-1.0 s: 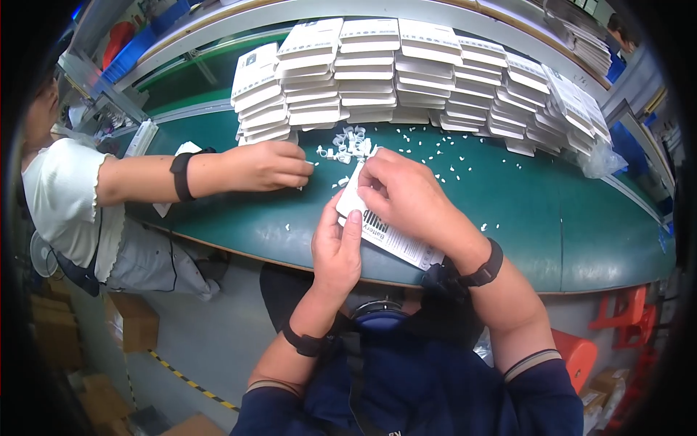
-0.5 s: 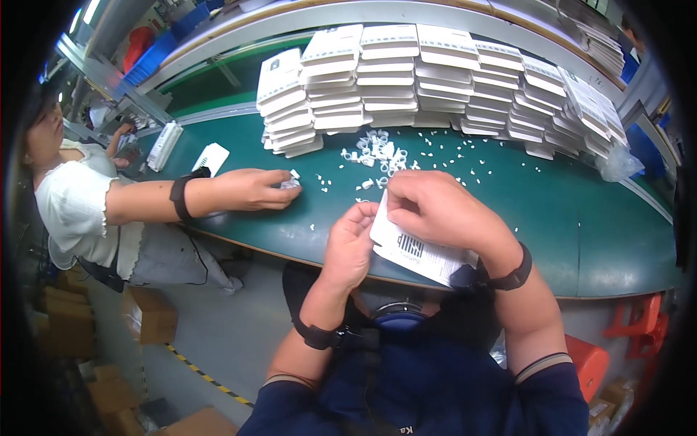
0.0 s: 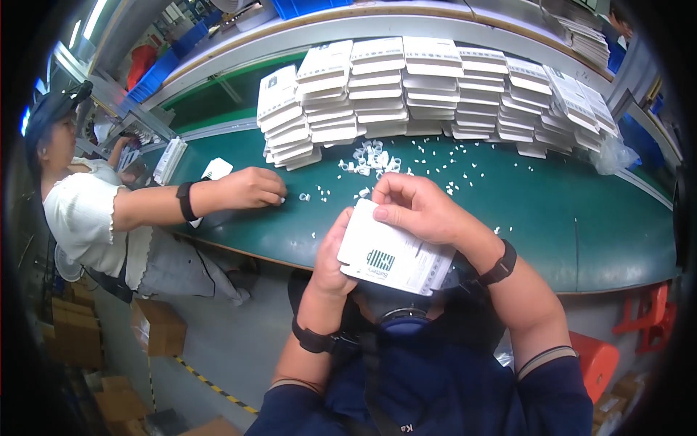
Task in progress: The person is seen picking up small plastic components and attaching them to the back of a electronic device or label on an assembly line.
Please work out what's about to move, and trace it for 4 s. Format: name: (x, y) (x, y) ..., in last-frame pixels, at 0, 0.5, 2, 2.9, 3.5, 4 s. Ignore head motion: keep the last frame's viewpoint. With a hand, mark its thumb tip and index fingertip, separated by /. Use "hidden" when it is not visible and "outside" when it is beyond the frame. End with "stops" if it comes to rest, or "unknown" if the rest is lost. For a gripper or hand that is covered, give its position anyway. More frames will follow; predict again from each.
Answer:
white battery packaging box: (394, 251) (381, 227) (358, 236) (362, 230) (369, 245) (370, 273)
left hand: (343, 226)/(367, 214) (330, 213)/(356, 195) (327, 224)/(377, 209) (343, 221)/(314, 192) (335, 225)/(320, 210) (325, 228)/(297, 196)
right hand: (374, 215)/(377, 210) (379, 187)/(381, 185) (371, 198)/(380, 189) (368, 202)/(382, 205) (371, 204)/(371, 190) (362, 218)/(363, 212)

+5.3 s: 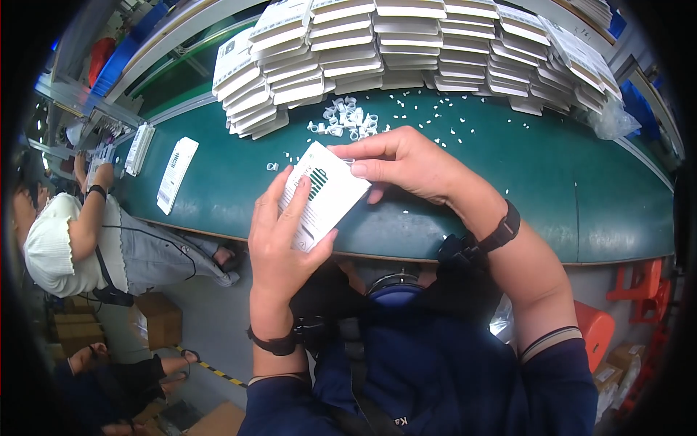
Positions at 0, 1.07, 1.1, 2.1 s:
white battery packaging box: (320, 196) (215, 65) (221, 60) (232, 47)
left hand: (327, 231)/(309, 177) (209, 46)/(194, 55) (210, 42)/(200, 52) (370, 166)/(336, 106)
right hand: (353, 169)/(334, 154) (332, 194)/(323, 178) (333, 194)/(323, 177) (414, 74)/(389, 88)

